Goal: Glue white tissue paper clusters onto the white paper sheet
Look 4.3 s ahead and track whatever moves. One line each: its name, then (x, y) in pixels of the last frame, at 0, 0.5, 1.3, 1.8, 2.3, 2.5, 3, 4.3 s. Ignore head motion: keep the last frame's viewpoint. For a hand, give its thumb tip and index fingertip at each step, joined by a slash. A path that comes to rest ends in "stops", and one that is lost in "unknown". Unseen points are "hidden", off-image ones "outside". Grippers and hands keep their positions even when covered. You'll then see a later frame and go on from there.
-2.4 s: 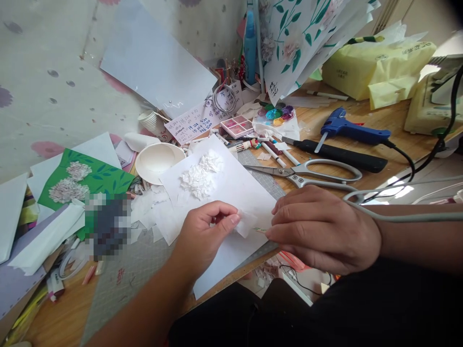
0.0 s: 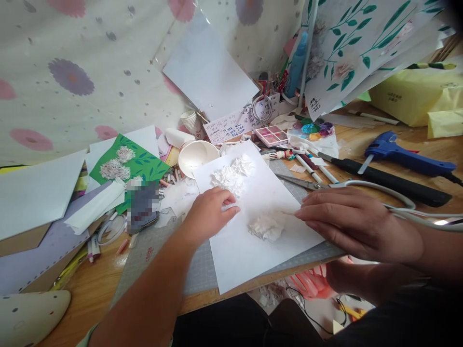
pointed wooden stick with green print: (291, 214) (297, 212) (293, 216) (294, 216) (281, 224) (269, 225) (287, 216) (283, 226)
small white tissue piece: (234, 206) (255, 208) (271, 220) (269, 226) (263, 223) hidden hidden hidden
left hand: (235, 208)/(233, 206) (248, 205)/(249, 209) (264, 221)/(265, 224) (264, 228)/(262, 223) (255, 220)/(260, 223) (258, 223)/(263, 224) (265, 230)/(266, 230) (263, 237)/(271, 239)
right hand: (315, 223)/(301, 221) (317, 221)/(304, 218) (312, 220)/(301, 221) (309, 216)/(301, 219) (286, 222)/(281, 225) (276, 220)/(276, 228) (294, 211)/(290, 216) (303, 229)/(290, 232)

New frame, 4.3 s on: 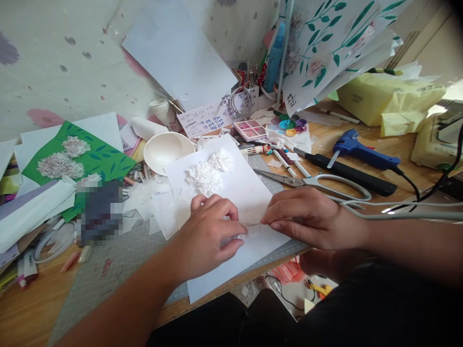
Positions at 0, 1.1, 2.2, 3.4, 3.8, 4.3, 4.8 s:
pointed wooden stick with green print: (258, 225) (257, 223) (269, 214) (253, 223) (245, 223) (267, 191) (254, 178)
small white tissue piece: hidden (203, 207) (247, 220) (235, 213) hidden hidden hidden
left hand: (238, 238)/(246, 239) (197, 207)/(201, 208) (238, 218)/(239, 222) (229, 209)/(233, 214) (222, 223)/(232, 218) (225, 229)/(240, 218) (207, 201)/(213, 200)
right hand: (277, 227)/(265, 231) (279, 223)/(266, 226) (287, 215)/(274, 217) (260, 220)/(256, 224) (250, 218)/(250, 225) (267, 181)/(269, 187) (262, 172)/(256, 175)

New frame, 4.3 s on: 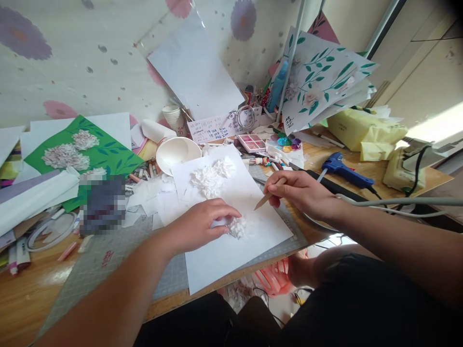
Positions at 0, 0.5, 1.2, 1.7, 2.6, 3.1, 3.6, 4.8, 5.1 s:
pointed wooden stick with green print: (268, 196) (257, 184) (253, 152) (244, 183) (242, 203) (239, 204) (239, 207) (260, 187) (261, 190)
left hand: (227, 227)/(241, 220) (213, 201)/(216, 202) (150, 188)/(154, 183) (163, 193)/(163, 194) (229, 229)/(243, 223) (226, 239)/(243, 236) (234, 240)/(244, 234) (212, 203)/(213, 204) (224, 228)/(237, 224)
right hand: (268, 187)/(269, 192) (264, 179)/(259, 182) (264, 155)/(253, 155) (267, 186)/(252, 180) (259, 225)/(245, 217) (255, 223)/(239, 212) (253, 222)/(242, 218) (269, 208)/(259, 198) (274, 206)/(264, 200)

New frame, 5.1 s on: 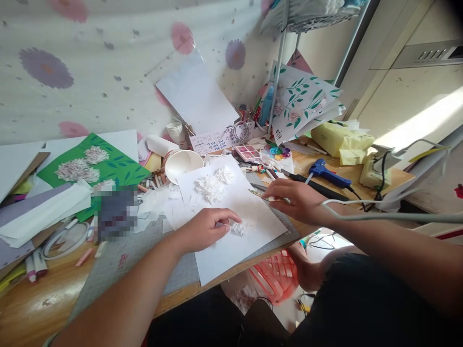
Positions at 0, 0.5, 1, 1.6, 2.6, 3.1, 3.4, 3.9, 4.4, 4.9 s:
pointed wooden stick with green print: (258, 194) (258, 194) (258, 194) (258, 194) (258, 194) (258, 194) (258, 194) (258, 197) (273, 212) (265, 219)
left hand: (229, 225)/(239, 222) (230, 241)/(253, 234) (228, 240)/(248, 236) (229, 240)/(250, 234) (230, 237)/(247, 236) (233, 218)/(238, 213) (252, 210)/(254, 206) (256, 210)/(253, 211) (257, 213)/(255, 216) (255, 216)/(254, 219)
right hand: (270, 203)/(261, 200) (259, 224)/(256, 225) (256, 218)/(254, 221) (252, 214)/(252, 218) (254, 216)/(250, 219) (260, 212)/(248, 213) (272, 189)/(267, 188) (269, 196)/(268, 198) (288, 210)/(278, 211) (278, 217)/(268, 220)

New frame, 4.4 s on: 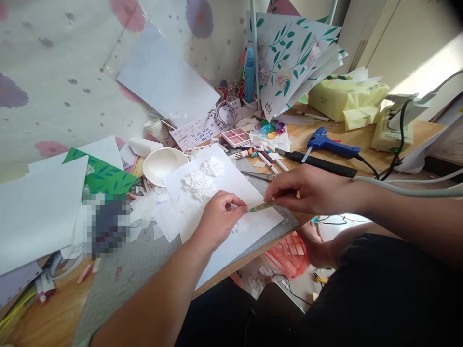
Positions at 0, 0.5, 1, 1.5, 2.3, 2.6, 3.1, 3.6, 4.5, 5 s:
pointed wooden stick with green print: (260, 206) (254, 213) (249, 211) (257, 203) (248, 210) (249, 211) (249, 211) (249, 211) (247, 207) (248, 205)
left hand: (247, 206)/(245, 210) (246, 209)/(245, 213) (239, 207)/(243, 208) (242, 227)/(244, 212) (147, 223)/(152, 219) (134, 222)/(135, 211) (123, 213)/(127, 214) (165, 203)/(168, 211) (145, 214)/(141, 212) (247, 223)/(249, 217)
right hand: (277, 201)/(267, 202) (269, 208)/(259, 213) (261, 204)/(253, 210) (263, 193)/(260, 199) (255, 201)/(254, 206) (254, 203)/(255, 206) (252, 202)/(254, 206) (252, 204)/(255, 207) (255, 198)/(252, 202) (256, 196)/(252, 199)

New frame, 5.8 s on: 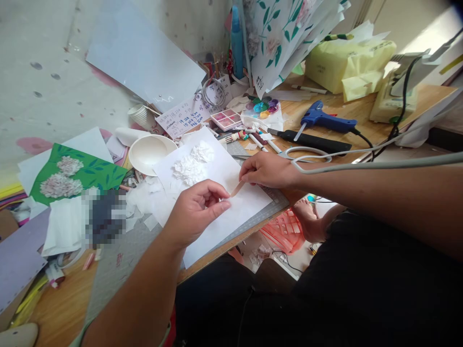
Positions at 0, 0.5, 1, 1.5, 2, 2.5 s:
pointed wooden stick with green print: (237, 188) (246, 184) (243, 197) (246, 198) (242, 198) (249, 197)
left hand: (230, 202)/(226, 198) (230, 203)/(233, 204) (222, 195)/(226, 192) (222, 201)/(231, 196) (224, 201)/(232, 199) (239, 214)/(236, 192)
right hand: (246, 179)/(242, 183) (253, 172)/(251, 178) (252, 189)/(251, 194) (255, 194)/(255, 198) (251, 192)/(254, 197) (259, 191)/(265, 197)

